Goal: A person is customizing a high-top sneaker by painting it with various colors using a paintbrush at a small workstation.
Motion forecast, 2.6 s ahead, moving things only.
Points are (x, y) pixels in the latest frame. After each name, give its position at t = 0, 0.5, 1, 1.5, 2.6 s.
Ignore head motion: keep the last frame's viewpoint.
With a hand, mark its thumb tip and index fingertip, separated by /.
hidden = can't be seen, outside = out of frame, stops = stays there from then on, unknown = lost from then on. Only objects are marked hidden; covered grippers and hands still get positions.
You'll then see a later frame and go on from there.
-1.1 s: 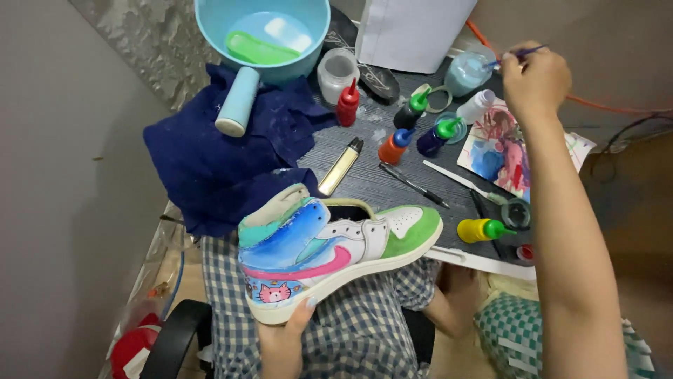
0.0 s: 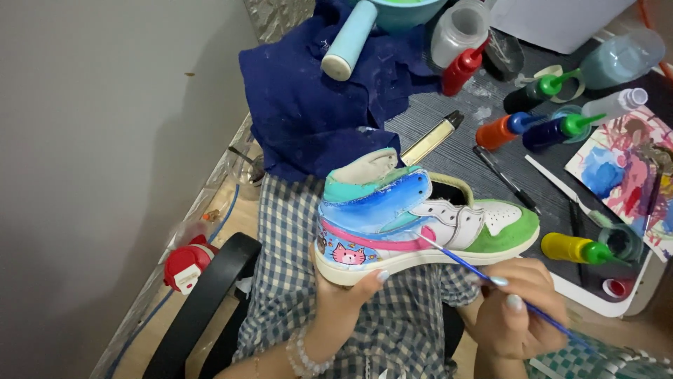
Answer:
painted high-top sneaker: (415, 225) (414, 224) (413, 226) (386, 228) (383, 225)
blue paintbrush: (498, 285) (494, 299) (503, 290) outside outside
left hand: (382, 274)/(338, 226) (380, 273)/(338, 226) (380, 276)/(339, 228) (366, 266)/(321, 221) (369, 263)/(324, 219)
right hand: (513, 293)/(498, 285) (508, 304)/(493, 297) (519, 304)/(510, 296) outside outside/(663, 229)

